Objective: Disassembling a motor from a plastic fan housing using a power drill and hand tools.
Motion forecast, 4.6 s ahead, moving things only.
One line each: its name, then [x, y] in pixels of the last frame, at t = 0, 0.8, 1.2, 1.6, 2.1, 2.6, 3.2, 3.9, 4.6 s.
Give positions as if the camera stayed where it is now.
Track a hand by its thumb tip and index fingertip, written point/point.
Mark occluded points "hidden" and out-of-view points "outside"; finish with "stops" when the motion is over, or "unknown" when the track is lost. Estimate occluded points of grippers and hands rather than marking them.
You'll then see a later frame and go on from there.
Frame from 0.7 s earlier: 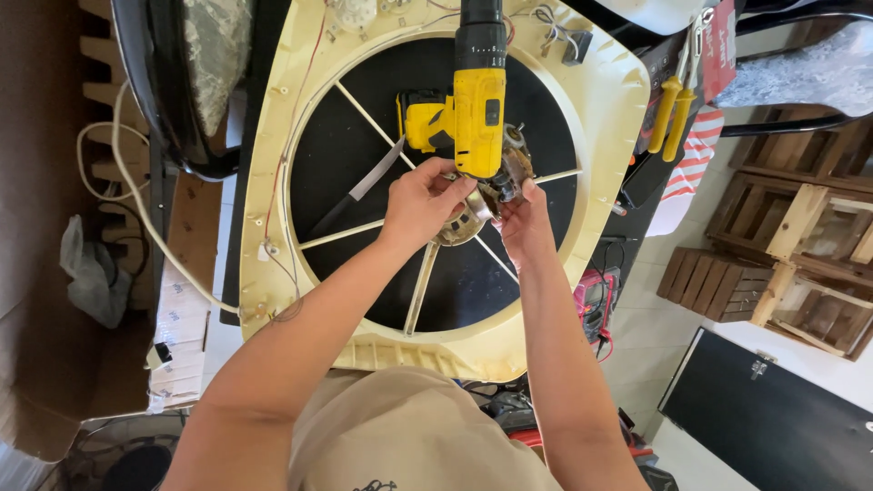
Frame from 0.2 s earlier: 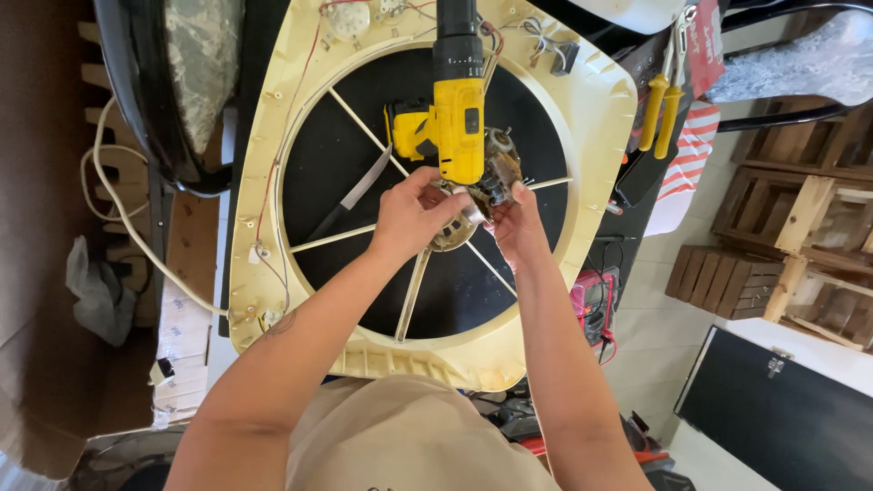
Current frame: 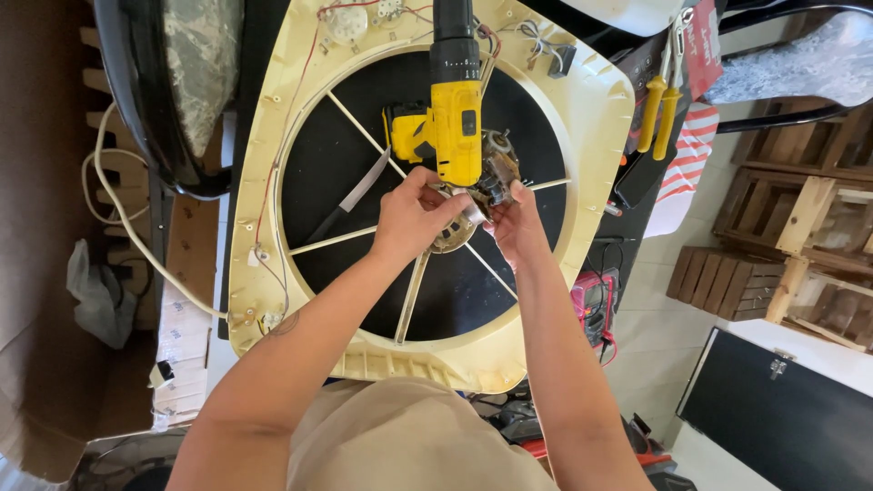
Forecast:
square metal motor stator with windings: [499, 179] [485, 189] [481, 194] [478, 196] [475, 199] [474, 204] [457, 211] [451, 221] [449, 221]
round metal motor end cover: [461, 209] [454, 212] [449, 212] [447, 212] [445, 213] [443, 213] [433, 219] [444, 210] [456, 199]
left hand: [470, 197]/[448, 184] [445, 222]/[447, 213] [435, 228]/[442, 216] [428, 230]/[436, 216] [424, 231]/[434, 217] [424, 235]/[429, 221] [409, 228]/[410, 223] [411, 236]/[419, 222] [473, 245]/[420, 214]
right hand: [520, 174]/[486, 190] [489, 194]/[486, 199] [486, 202]/[484, 197] [483, 211]/[484, 197] [476, 220]/[483, 197] [464, 228]/[480, 194] [448, 246]/[481, 199] [441, 251]/[480, 200] [470, 237]/[482, 200]

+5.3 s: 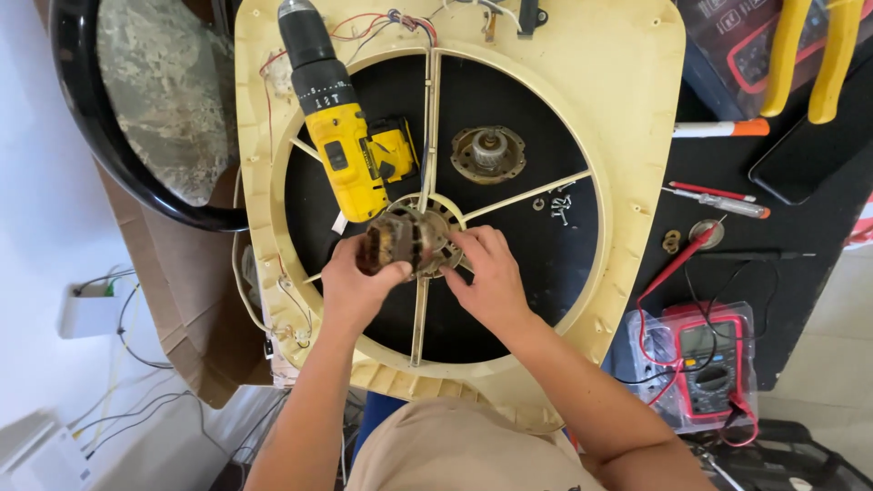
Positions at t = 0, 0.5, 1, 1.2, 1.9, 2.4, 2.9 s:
right hand: [445, 268]/[448, 238] [446, 268]/[448, 238] [446, 206]/[430, 190] [430, 198]/[426, 177] [424, 210]/[425, 172] [455, 221]/[446, 208] [446, 202]/[438, 190]

